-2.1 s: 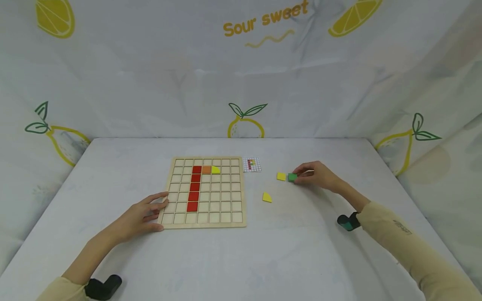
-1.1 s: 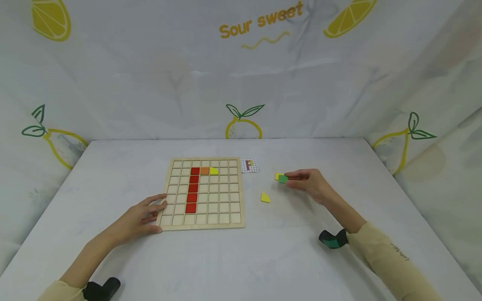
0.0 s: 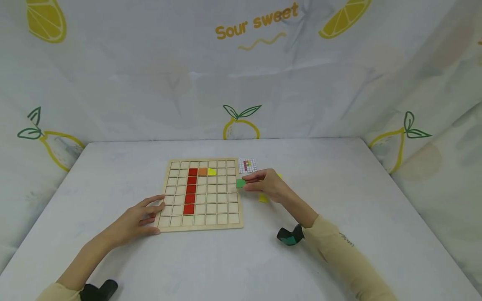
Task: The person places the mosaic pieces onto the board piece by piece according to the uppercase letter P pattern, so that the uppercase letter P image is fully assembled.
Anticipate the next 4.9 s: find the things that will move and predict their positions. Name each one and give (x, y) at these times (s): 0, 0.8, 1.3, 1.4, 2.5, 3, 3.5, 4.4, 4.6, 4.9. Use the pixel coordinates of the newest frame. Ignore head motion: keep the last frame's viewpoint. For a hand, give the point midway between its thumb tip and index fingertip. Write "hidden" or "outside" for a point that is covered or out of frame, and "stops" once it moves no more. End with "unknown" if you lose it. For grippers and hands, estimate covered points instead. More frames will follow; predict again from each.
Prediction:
green square tile: (241, 183) (213, 186) (207, 187) (206, 188) (203, 188) stops
right hand: (249, 184) (221, 188) (214, 188) (213, 189) (210, 189) (210, 189) (209, 190) (210, 189) (211, 189) (223, 184)

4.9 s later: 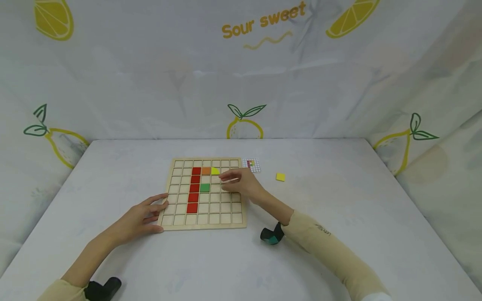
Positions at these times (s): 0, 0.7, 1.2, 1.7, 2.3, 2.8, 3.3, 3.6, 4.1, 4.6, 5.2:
yellow quarter-circle tile: (267, 198) (267, 198) (267, 198) (266, 198) (266, 198) (269, 193) (269, 193) (265, 193) (252, 192) (236, 187) (223, 185)
right hand: (227, 183) (267, 185) (277, 193) (273, 198) (272, 199) (275, 194) (276, 194) (272, 194) (259, 194) (242, 191) (229, 188)

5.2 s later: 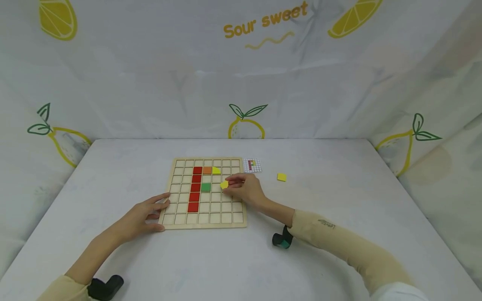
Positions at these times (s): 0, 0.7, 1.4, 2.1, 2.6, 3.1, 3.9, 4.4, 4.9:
right hand: (230, 188) (222, 188) (223, 187) (223, 187) (232, 184) (261, 181) (292, 178) stops

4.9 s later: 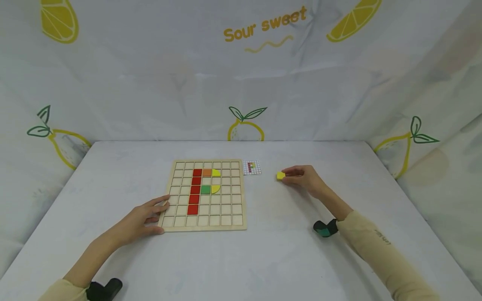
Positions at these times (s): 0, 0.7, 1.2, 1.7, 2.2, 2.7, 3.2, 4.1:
yellow square tile: (281, 176) (268, 175) (254, 175) (238, 175) (227, 176) (221, 178) (220, 179) (217, 180)
right hand: (289, 177) (277, 176) (262, 176) (246, 176) (235, 177) (229, 179) stops

